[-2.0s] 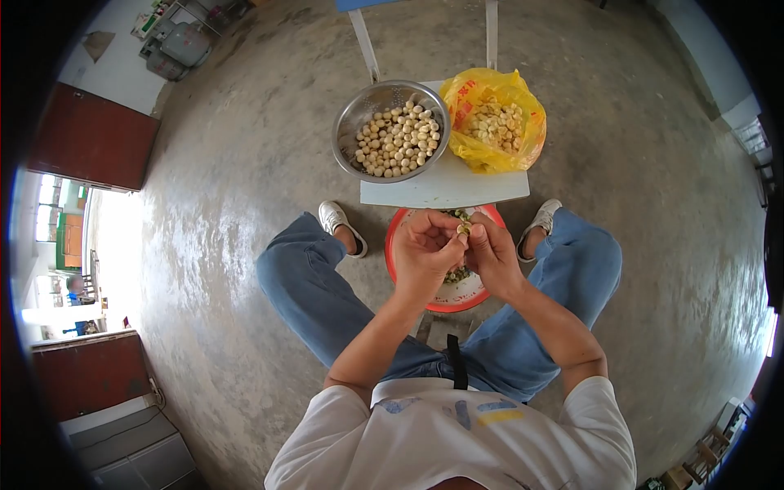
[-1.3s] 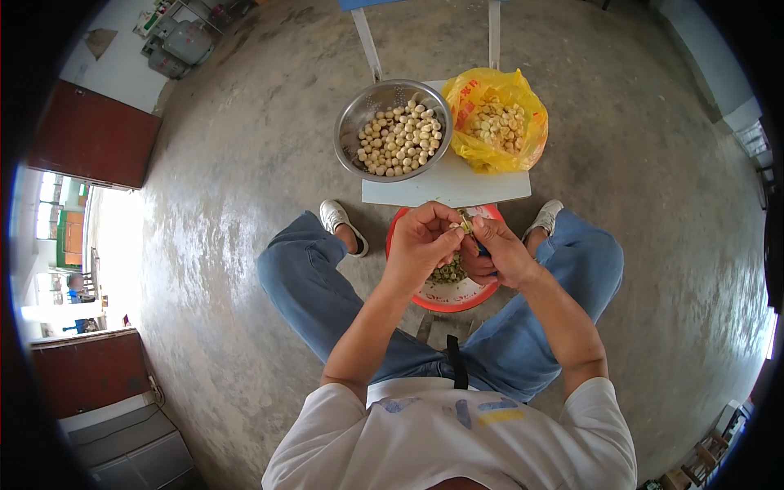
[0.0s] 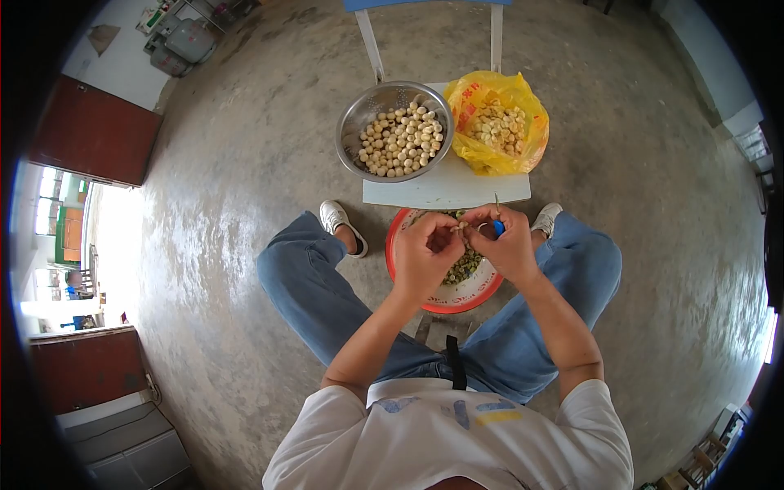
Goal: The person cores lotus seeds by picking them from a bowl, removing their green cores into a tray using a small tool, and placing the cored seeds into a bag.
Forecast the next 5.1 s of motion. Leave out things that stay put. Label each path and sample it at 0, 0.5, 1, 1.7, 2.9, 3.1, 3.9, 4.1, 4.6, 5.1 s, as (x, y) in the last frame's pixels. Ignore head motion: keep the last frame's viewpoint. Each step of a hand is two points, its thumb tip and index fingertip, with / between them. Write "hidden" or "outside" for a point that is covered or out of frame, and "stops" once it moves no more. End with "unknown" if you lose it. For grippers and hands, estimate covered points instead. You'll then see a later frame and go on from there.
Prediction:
small blue-handled coring tool: (499, 223) (504, 222) (468, 243) hidden (456, 232) (456, 231) (461, 230) hidden hidden hidden
pale lotus seed: (461, 227) (459, 196) hidden hidden hidden hidden hidden hidden hidden hidden
pale lotus seed: hidden hidden hidden hidden (443, 213) (442, 212) (451, 218) (453, 217) (469, 239) (471, 239)
left hand: (457, 232)/(455, 226) (448, 193)/(450, 199) (487, 127)/(489, 122) (397, 159)/(396, 150) (435, 216)/(439, 214) (437, 214)/(437, 212) (448, 219)/(440, 212) (456, 222)/(449, 207) (474, 250)/(479, 234) (475, 251)/(478, 227)
right hand: (466, 229)/(464, 220) (476, 228)/(472, 219) (457, 257)/(457, 248) (467, 279)/(466, 277) (463, 243)/(462, 247) (465, 244)/(466, 245) (466, 242)/(462, 242) (468, 241)/(459, 233) (470, 251)/(459, 241) (474, 245)/(469, 242)

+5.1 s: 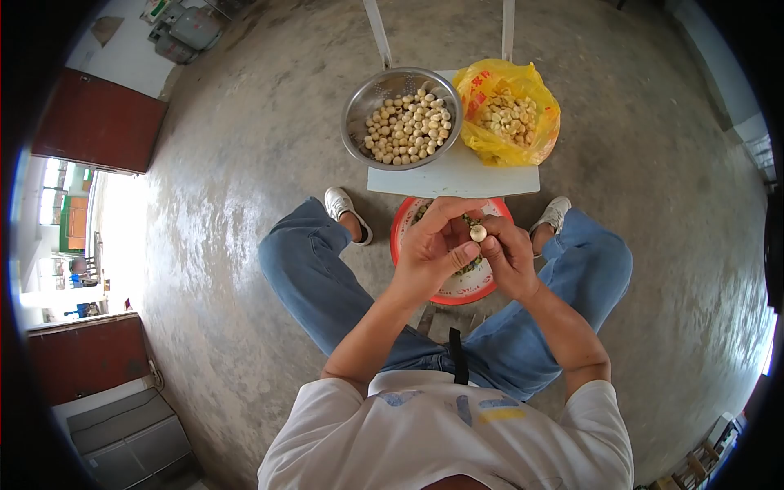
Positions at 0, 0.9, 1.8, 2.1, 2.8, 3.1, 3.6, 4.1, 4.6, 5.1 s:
small blue-handled coring tool: hidden hidden hidden hidden (507, 225) (508, 224) (504, 231) (495, 235) (514, 217) (511, 210)
pale lotus seed: (478, 233) (476, 234) (485, 224) (480, 225) (472, 214) (472, 212) (471, 214) (475, 211) (479, 207) (484, 199)
left hand: (481, 246)/(486, 221) (471, 240)/(472, 228) (476, 231)/(478, 218) (470, 226)/(479, 216) (464, 215)/(468, 203) (465, 215)/(468, 203) (463, 217)/(466, 204) (464, 220)/(467, 203) (457, 212)/(459, 207) (459, 207)/(459, 203)
right hand: (481, 239)/(476, 235) (477, 240)/(480, 236) (505, 211)/(488, 233) (488, 220)/(487, 219) (479, 223)/(477, 204) (478, 223)/(477, 205) (479, 228)/(478, 209) (476, 227)/(465, 206) (475, 220)/(475, 192) (479, 208)/(476, 192)

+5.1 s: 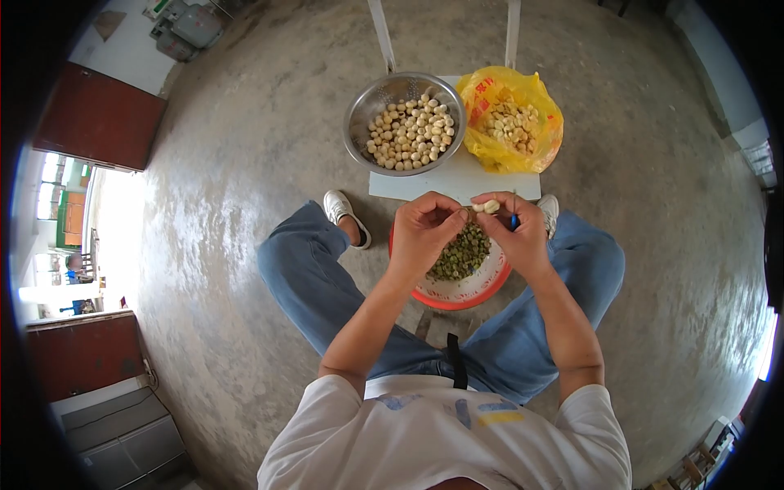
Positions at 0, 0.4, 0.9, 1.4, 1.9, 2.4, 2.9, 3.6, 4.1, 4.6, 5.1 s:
small blue-handled coring tool: (514, 218) (542, 151) hidden hidden hidden (465, 222) (459, 224) (466, 222) (464, 228) (466, 238) (464, 239)
pale lotus seed: hidden hidden hidden hidden (431, 185) (435, 201) (444, 201) (452, 204) (453, 208) (456, 217) (456, 220)
left hand: (463, 214)/(463, 211) (456, 255)/(454, 246) (446, 257)/(450, 248) (404, 140)/(394, 137) (421, 181)/(434, 183) (421, 199)/(435, 200) (435, 201)/(446, 189) (447, 204)/(455, 195) (452, 209)/(461, 199) (457, 217)/(469, 211) (458, 220)/(469, 214)
right hand: (483, 216)/(480, 199) (529, 138)/(533, 125) (482, 259)/(482, 246) (469, 259)/(478, 244) (475, 233)/(471, 233) (472, 235)/(464, 240) (468, 238)/(464, 238) (473, 234)/(473, 235) (470, 240)/(464, 239) (469, 248)/(460, 257) (465, 253)/(459, 258)

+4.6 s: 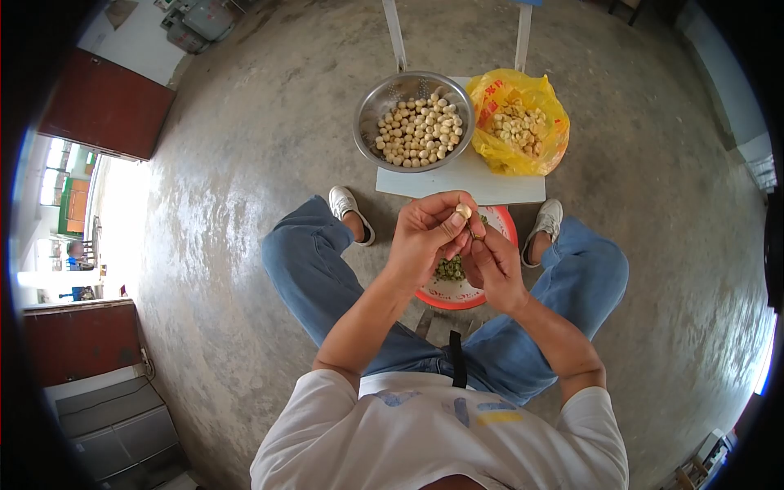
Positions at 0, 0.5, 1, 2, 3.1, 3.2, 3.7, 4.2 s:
pale lotus seed: (463, 212) (463, 215) (463, 217) (478, 226) (481, 240) (482, 241) (486, 228) (485, 228)
left hand: (465, 211)/(476, 206) (465, 215)/(476, 210) (464, 219)/(474, 210) (478, 236)/(476, 211) (476, 244)/(476, 234) (475, 244)/(473, 234) (482, 226)/(480, 221) (482, 227)/(471, 226)
right hand: (474, 244)/(465, 253) (470, 249)/(464, 253) (473, 247)/(461, 248) (482, 235)/(479, 228) (484, 245)/(480, 246) (485, 246)/(480, 247) (488, 227)/(492, 229) (489, 228)/(483, 235)

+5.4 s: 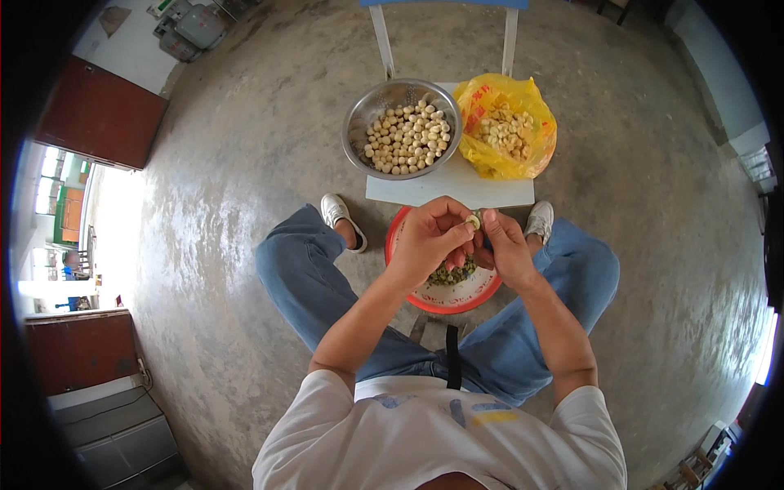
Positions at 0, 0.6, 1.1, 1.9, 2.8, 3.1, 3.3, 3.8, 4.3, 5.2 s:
small blue-handled coring tool: hidden (506, 229) (495, 241) (507, 226) (549, 159) (549, 186) (521, 211) hidden hidden (456, 224)
left hand: (470, 226)/(471, 222) (462, 225)/(465, 227) (462, 234)/(466, 233) (457, 213)/(465, 216) (477, 139)/(479, 145) (488, 109)/(490, 111) (459, 193)/(466, 198) (412, 204)/(413, 196) (394, 140)/(395, 132) (430, 201)/(442, 192)
right hand: (488, 212)/(478, 240) (475, 235)/(469, 214) (471, 241)/(467, 221) (480, 228)/(480, 210) (532, 152)/(536, 134) (533, 179)/(536, 164) (500, 214)/(503, 206) (468, 275)/(465, 272) (464, 271)/(464, 271) (464, 236)/(457, 248)

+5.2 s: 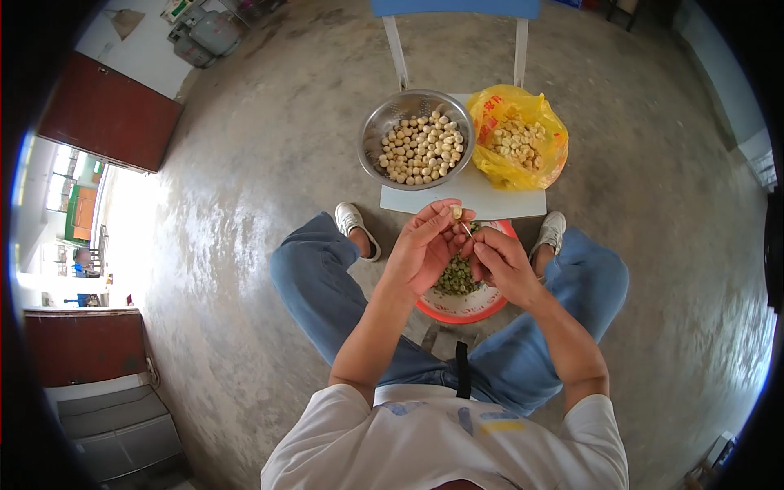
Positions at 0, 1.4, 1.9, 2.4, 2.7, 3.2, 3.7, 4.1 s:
pale lotus seed: (456, 212) (457, 212) (459, 210) (460, 214) (469, 217) (480, 238) (485, 244) (481, 246)
left hand: (444, 212)/(455, 203) (448, 212)/(455, 201) (451, 212)/(458, 201) (462, 218)/(460, 206) (468, 221)/(469, 202) (483, 243)/(493, 232) (485, 254)/(485, 235) (479, 249)/(479, 242)
right hand: (477, 246)/(469, 258) (478, 243)/(472, 246) (477, 242)/(472, 244) (478, 244)/(470, 238) (477, 243)/(469, 238) (479, 254)/(472, 251) (488, 249)/(484, 251) (483, 249)/(484, 252)

